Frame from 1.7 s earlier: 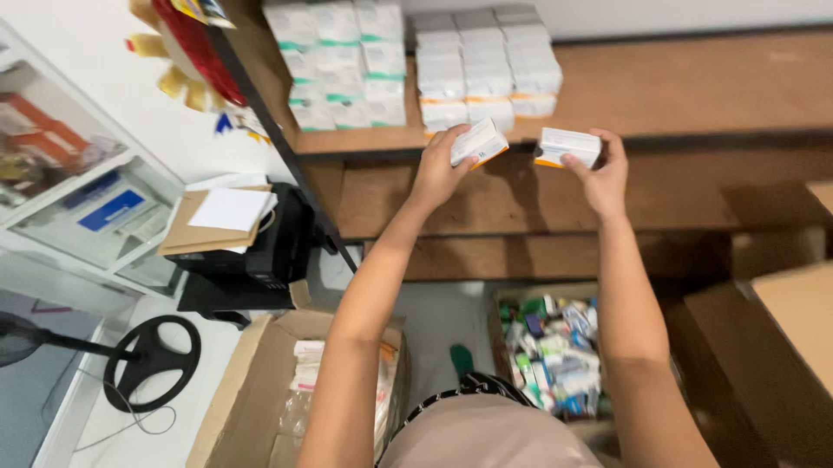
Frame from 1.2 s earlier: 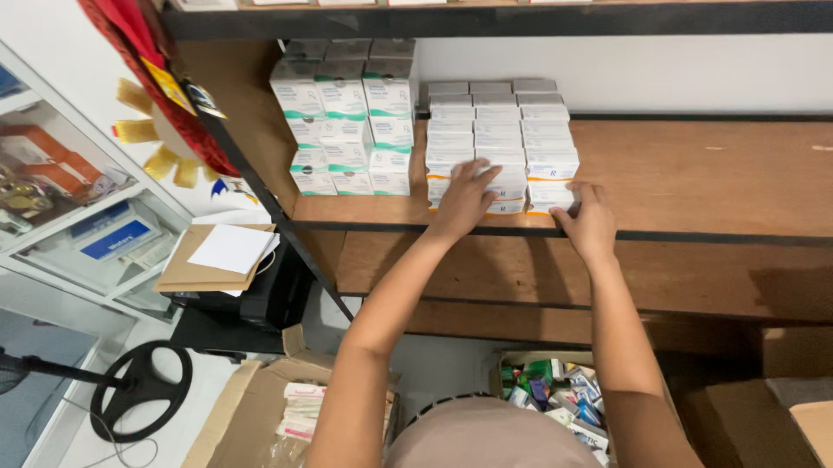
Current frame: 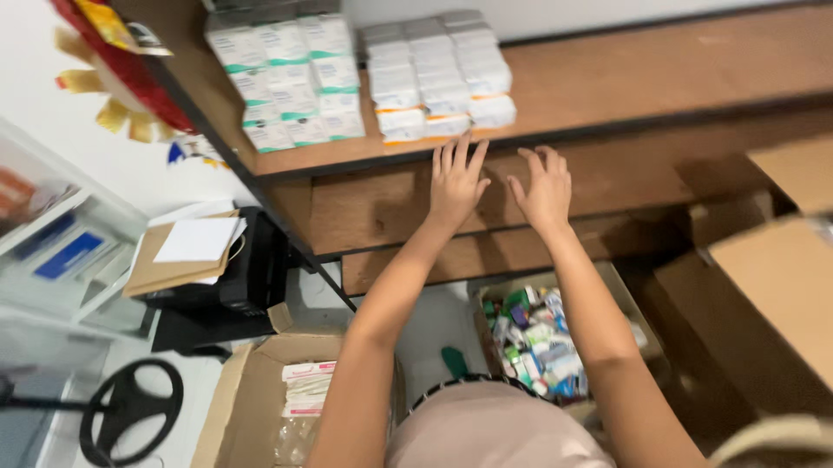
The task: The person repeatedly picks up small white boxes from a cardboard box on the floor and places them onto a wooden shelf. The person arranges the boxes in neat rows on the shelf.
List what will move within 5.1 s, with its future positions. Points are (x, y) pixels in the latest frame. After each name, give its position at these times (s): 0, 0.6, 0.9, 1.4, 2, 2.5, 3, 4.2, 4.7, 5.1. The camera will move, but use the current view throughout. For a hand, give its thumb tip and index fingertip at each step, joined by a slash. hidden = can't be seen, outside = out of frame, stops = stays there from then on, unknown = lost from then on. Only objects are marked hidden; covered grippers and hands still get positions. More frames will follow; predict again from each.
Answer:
small white box with orange stripe: hidden hidden outside outside outside (675, 416) (604, 295) (378, 113) stops
small white box with orange stripe: hidden hidden outside outside outside (752, 460) (646, 326) (472, 98) stops
left hand: (486, 183)/(483, 141) (749, 408)/(791, 383) outside/(776, 460) outside/(687, 453) outside/(698, 461) (684, 426)/(674, 407) (601, 314)/(597, 286) (375, 123)/(351, 99) (391, 115)/(356, 82) (392, 111)/(345, 94)
right hand: (510, 180)/(522, 151) (744, 412)/(778, 402) outside outside outside outside/(792, 462) (659, 337)/(685, 325) (477, 109)/(491, 81) (489, 89)/(487, 89) (496, 80)/(495, 81)

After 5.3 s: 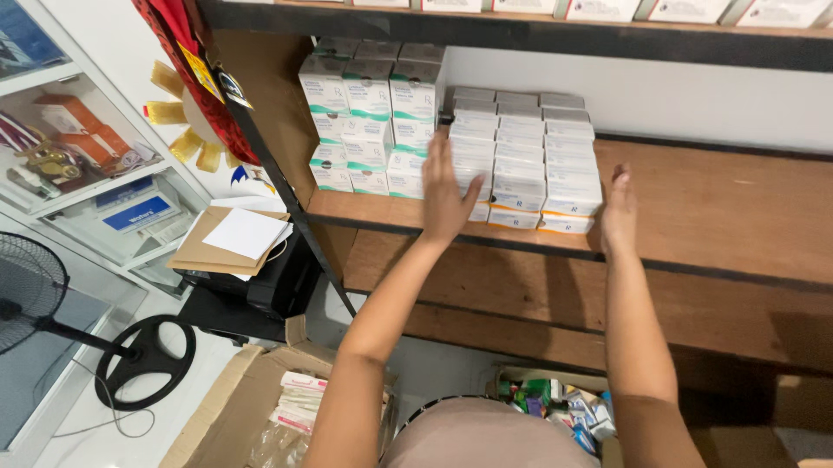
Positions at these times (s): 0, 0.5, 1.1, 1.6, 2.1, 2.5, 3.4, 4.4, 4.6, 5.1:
left hand: (484, 175)/(446, 140) (478, 102)/(452, 91) (481, 109)/(470, 106) (473, 111)/(464, 103) (473, 106)/(466, 96) (495, 120)/(488, 110) (471, 229)/(485, 179) (498, 233)/(507, 188) (498, 229)/(507, 186) (499, 223)/(511, 184)
right hand: (623, 174)/(622, 164) (609, 121)/(603, 123) (593, 113)/(573, 119) (595, 115)/(576, 119) (598, 111)/(577, 115) (614, 111)/(599, 111) (545, 226)/(573, 186) (541, 240)/(561, 190) (543, 239)/(562, 188) (549, 234)/(561, 188)

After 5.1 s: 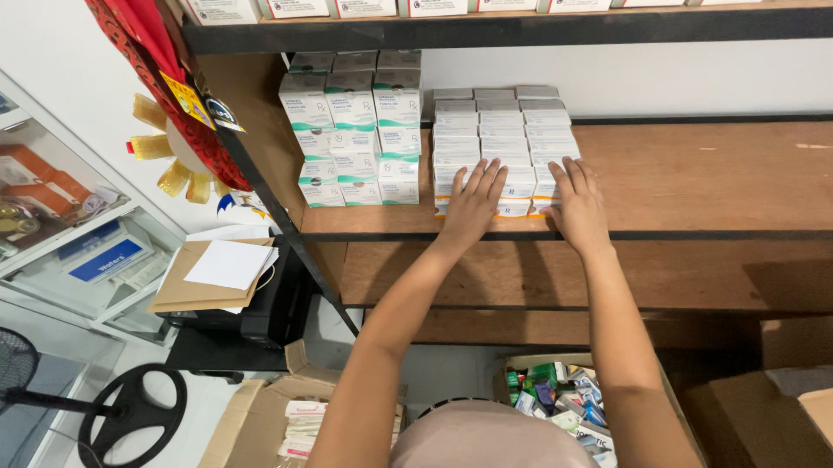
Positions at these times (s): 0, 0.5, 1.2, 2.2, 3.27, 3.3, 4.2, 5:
small white box with orange stripe: (454, 181) (457, 185) (451, 181) hidden hidden hidden hidden (441, 161)
small white box with orange stripe: (554, 183) (559, 182) (554, 180) hidden hidden hidden hidden (538, 162)
small white box with orange stripe: hidden hidden hidden hidden outside outside outside (572, 298)
small white box with orange stripe: hidden hidden hidden hidden outside outside outside (665, 391)
left hand: (495, 207)/(504, 167) (473, 217)/(484, 165) (468, 204)/(482, 175) outside outside outside outside (566, 302)/(552, 271)
right hand: (545, 211)/(553, 165) (511, 222)/(521, 174) (502, 224)/(508, 180) outside outside outside outside (677, 403)/(695, 379)

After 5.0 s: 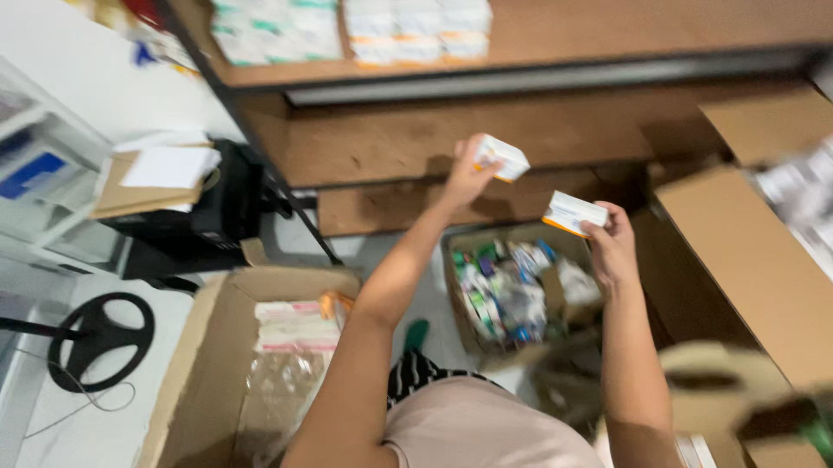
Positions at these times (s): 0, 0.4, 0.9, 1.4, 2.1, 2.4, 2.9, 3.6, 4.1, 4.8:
small white box with orange stripe: (501, 157) (386, 62) (373, 55) (377, 57) (362, 38) stops
small white box with orange stripe: (574, 214) (452, 74) (416, 57) (416, 52) (406, 35) stops
small white box with orange stripe: hidden hidden hidden hidden hidden hidden (650, 372) (661, 398) (717, 236) (373, 106)
small white box with orange stripe: hidden hidden hidden hidden hidden hidden (655, 438) (646, 426) (710, 283) (471, 67)
left hand: (497, 165)/(483, 139) (384, 77)/(367, 51) (372, 78)/(355, 50) (370, 79)/(361, 60) (537, 147)/(549, 124) (646, 256)/(670, 242) (632, 377)/(640, 379) (631, 400)/(667, 389) (690, 261)/(712, 232) (372, 121)/(360, 95)
right hand: (584, 227)/(597, 206) (465, 98)/(476, 74) (437, 81)/(441, 56) (437, 78)/(438, 61) (560, 142)/(570, 122) (663, 256)/(677, 246) (648, 429)/(656, 429) (634, 418)/(652, 423) (707, 300)/(728, 286) (482, 80)/(495, 56)

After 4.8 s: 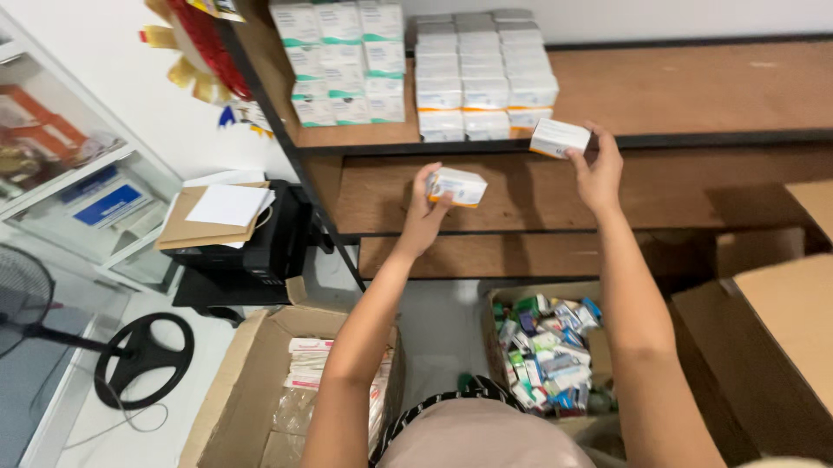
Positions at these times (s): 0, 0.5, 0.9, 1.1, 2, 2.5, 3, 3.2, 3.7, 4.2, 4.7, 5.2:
small white box with orange stripe: (441, 125) (441, 125) (441, 125) (441, 125) (451, 97) (440, 78) stops
small white box with orange stripe: (457, 187) (443, 109) (497, 54) (503, 50) (494, 82) (489, 65) stops
small white box with orange stripe: (560, 139) (528, 117) (531, 106) (531, 106) (531, 106) (527, 101) (532, 73) stops
small white box with orange stripe: outside outside outside outside outside outside outside outside outside outside outside (694, 452)
left hand: (449, 194)/(439, 167) (434, 119)/(422, 99) (484, 74)/(474, 51) (490, 73)/(481, 50) (449, 114)/(429, 82) (480, 120)/(475, 87) (587, 222)/(610, 182) (655, 305)/(695, 276) outside outside/(715, 465) outside/(729, 467) (691, 455)/(686, 434)
right hand: (569, 150)/(586, 126) (539, 128)/(544, 112) (537, 68)/(540, 40) (519, 62)/(521, 41) (510, 104)/(513, 82) (538, 119)/(548, 102) (619, 220)/(642, 198) (700, 323)/(731, 313) outside outside outside outside

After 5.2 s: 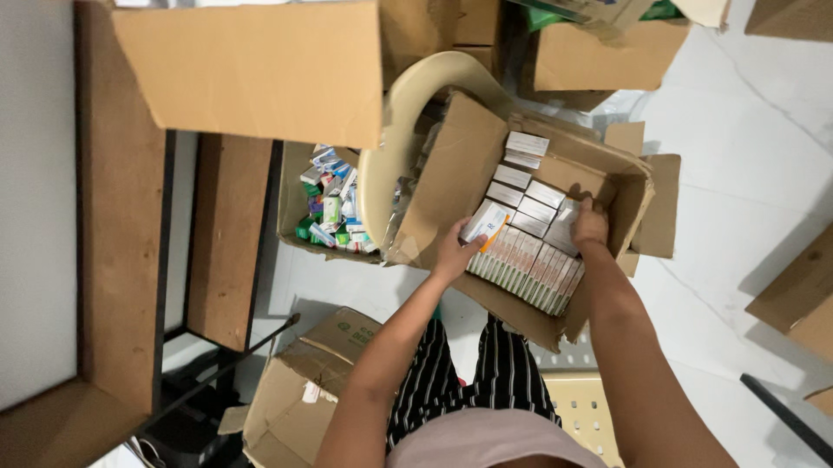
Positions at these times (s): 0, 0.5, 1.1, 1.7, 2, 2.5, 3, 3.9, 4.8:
small white box with orange stripe: (485, 225) (418, 212) (43, 425) outside outside outside outside stops
small white box with orange stripe: (570, 213) (498, 218) (144, 341) outside outside outside outside outside outside
left hand: (483, 237)/(469, 219) (418, 230)/(405, 203) (68, 442)/(13, 430) outside outside outside outside outside outside
right hand: (570, 219)/(586, 190) (496, 237)/(512, 207) (167, 348)/(137, 306) outside outside outside outside outside outside

